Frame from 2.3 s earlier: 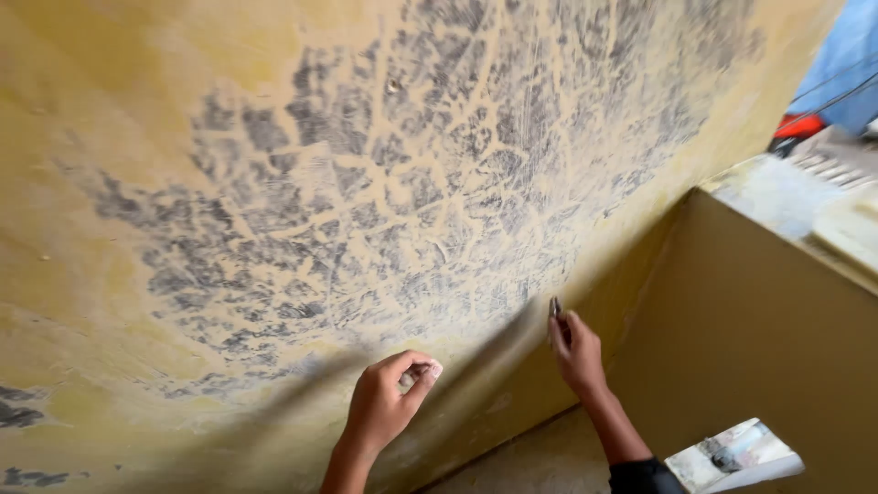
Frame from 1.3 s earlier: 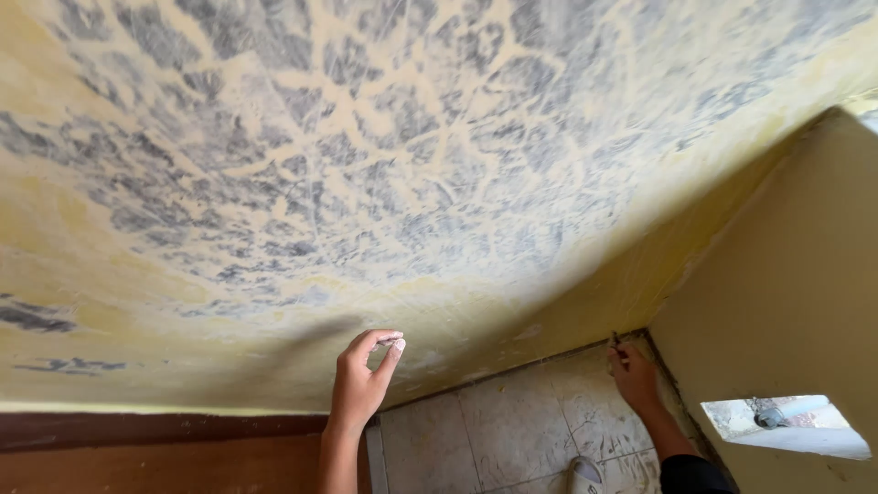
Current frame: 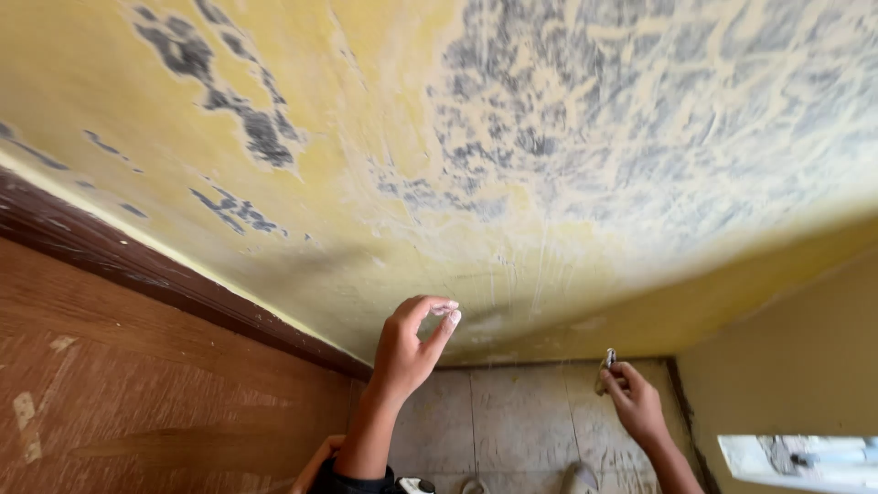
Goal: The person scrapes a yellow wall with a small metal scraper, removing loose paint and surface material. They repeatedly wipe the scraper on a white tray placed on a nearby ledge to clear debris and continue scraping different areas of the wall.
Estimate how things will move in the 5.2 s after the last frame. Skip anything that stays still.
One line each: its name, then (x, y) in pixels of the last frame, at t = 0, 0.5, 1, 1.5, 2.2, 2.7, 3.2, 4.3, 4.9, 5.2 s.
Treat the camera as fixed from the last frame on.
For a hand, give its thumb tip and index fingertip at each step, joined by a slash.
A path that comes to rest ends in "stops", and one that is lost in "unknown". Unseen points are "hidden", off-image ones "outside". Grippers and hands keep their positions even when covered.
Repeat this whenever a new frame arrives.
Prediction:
folded piece of sandpaper (small scraper): (605, 370) (577, 295) (471, 113) (440, 132) (431, 141) (427, 146) (447, 143) (436, 163) (475, 155) (463, 168)
left hand: (456, 314)/(451, 305) (433, 306)/(423, 290) (393, 286)/(370, 246) (369, 269)/(346, 230) (379, 250)/(353, 210) (363, 239)/(337, 198) (351, 238)/(322, 204) (370, 146)/(319, 106) (365, 150)/(315, 109) (365, 151)/(315, 110)
right hand: (606, 372)/(607, 371) (578, 294)/(579, 287) (485, 133)/(488, 126) (447, 140)/(452, 142) (438, 133)/(446, 136) (441, 139)/(446, 138) (444, 149)/(450, 151) (437, 164)/(442, 167) (458, 165)/(460, 166) (449, 175)/(452, 173)

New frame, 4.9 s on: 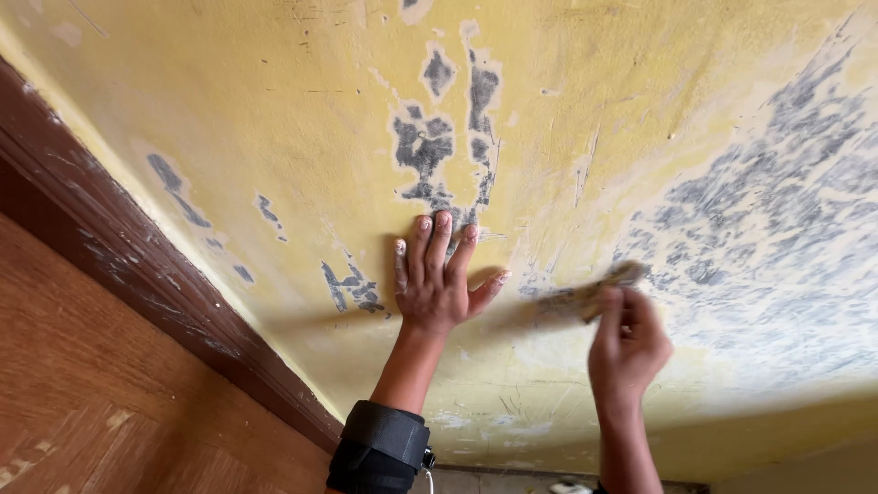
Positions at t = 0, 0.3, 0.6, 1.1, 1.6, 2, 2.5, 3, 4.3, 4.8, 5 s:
folded piece of sandpaper (small scraper): (612, 288) (592, 297) (591, 298) (621, 302) (580, 327) (599, 334) (766, 405) outside (750, 323) (751, 361) (751, 343)
left hand: (501, 267)/(469, 224) (502, 268)/(469, 225) (502, 273)/(467, 229) (499, 276)/(465, 231) (497, 281)/(463, 235) (499, 282)/(466, 237) (511, 270)/(480, 227) (500, 256)/(465, 206) (681, 375)/(659, 352) (729, 351)/(719, 359) (722, 352)/(713, 359)
right hand: (593, 295)/(590, 295) (576, 301)/(577, 298) (583, 303)/(583, 296) (604, 314)/(600, 307) (598, 332)/(596, 330) (604, 339)/(602, 337) (788, 406)/(774, 397) outside (734, 351)/(756, 331) (743, 381)/(749, 362) (756, 388)/(758, 364)

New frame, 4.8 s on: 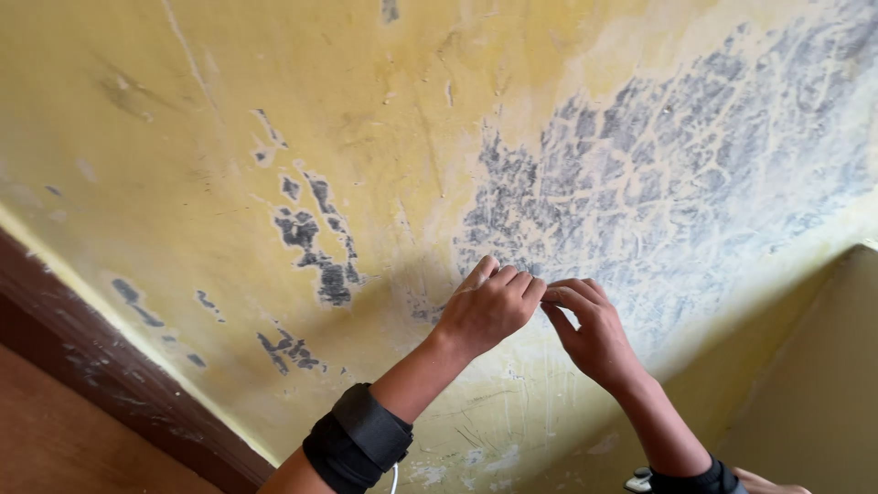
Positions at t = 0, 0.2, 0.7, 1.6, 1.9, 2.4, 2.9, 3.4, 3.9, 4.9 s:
folded piece of sandpaper (small scraper): (543, 294) (534, 281) (492, 241) (523, 157) (520, 176) (519, 151) (507, 164) (519, 137) (515, 198) (496, 216)
left hand: (527, 291)/(522, 299) (519, 293)/(515, 300) (476, 256)/(484, 250) (558, 225)/(524, 159) (561, 244)/(521, 180) (575, 220)/(516, 158) (555, 225)/(503, 168) (576, 206)/(512, 152) (577, 236)/(507, 182) (544, 270)/(490, 215)
right hand: (546, 310)/(543, 295) (549, 311)/(543, 294) (565, 294)/(564, 253) (568, 254)/(592, 201) (579, 252)/(599, 203) (576, 257)/(592, 210) (572, 261)/(588, 213) (573, 256)/(589, 208) (572, 255)/(587, 207) (564, 254)/(585, 209)

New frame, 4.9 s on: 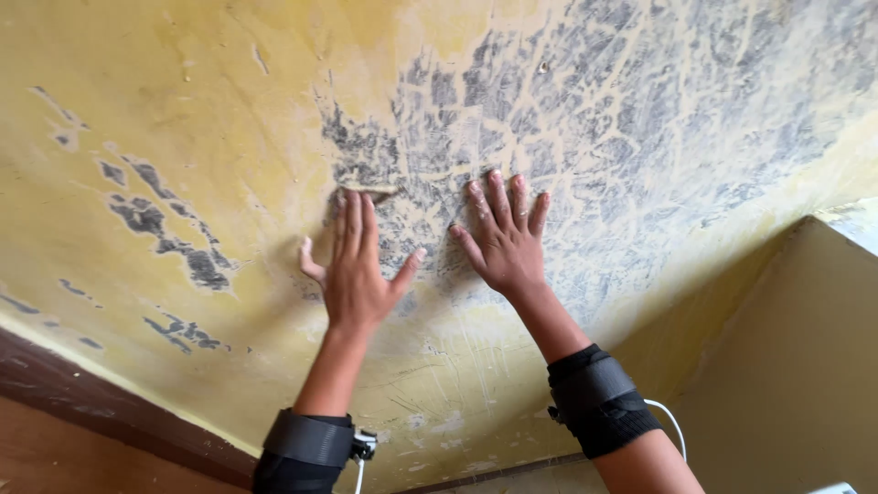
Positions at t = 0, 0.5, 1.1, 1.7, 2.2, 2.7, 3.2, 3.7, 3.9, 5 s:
folded piece of sandpaper (small scraper): (364, 193) (387, 205) (400, 203) (361, 135) (399, 224) (411, 205) (422, 204) (402, 208) (345, 200) (329, 205)
left hand: (417, 248)/(360, 192) (436, 254)/(380, 205) (447, 256)/(394, 204) (422, 198)/(364, 141) (431, 277)/(394, 219) (437, 261)/(401, 199) (465, 267)/(426, 204) (432, 265)/(398, 209) (387, 255)/(348, 207) (371, 250)/(332, 207)

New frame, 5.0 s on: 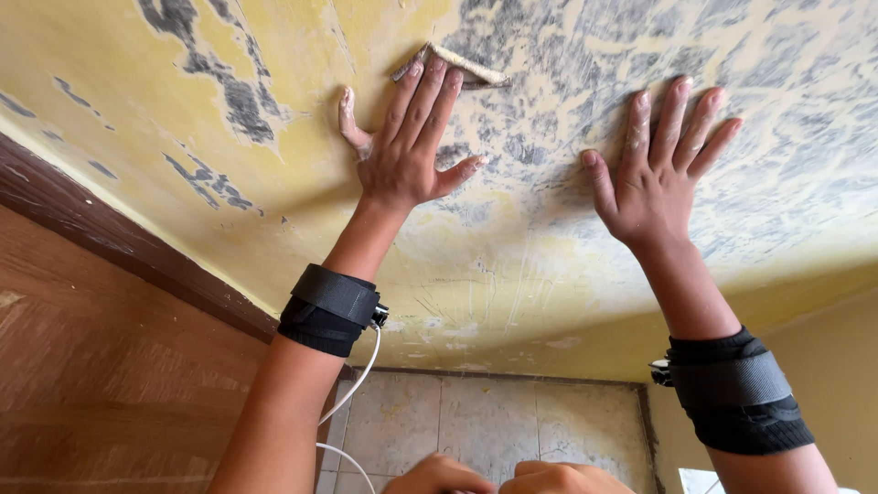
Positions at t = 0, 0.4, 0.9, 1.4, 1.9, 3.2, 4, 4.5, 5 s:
folded piece of sandpaper (small scraper): (451, 70) (448, 66) (447, 54) (485, 52) (476, 40) outside (552, 75) (538, 55) (517, 31)
left hand: (484, 151)/(454, 73) (482, 147)/(452, 71) (478, 145)/(450, 68) (464, 141)/(438, 23) (465, 151)/(460, 20) (562, 104)/outside (584, 170)/(547, 75) (571, 159)/(529, 62) (561, 132)/(504, 41)
right hand: (593, 155)/(643, 93) (592, 152)/(643, 91) (589, 136)/(645, 74) (576, 154)/(620, 92) (579, 161)/(623, 97) (588, 157)/(630, 95) (596, 159)/(634, 100) (589, 157)/(633, 101) (593, 158)/(625, 104)

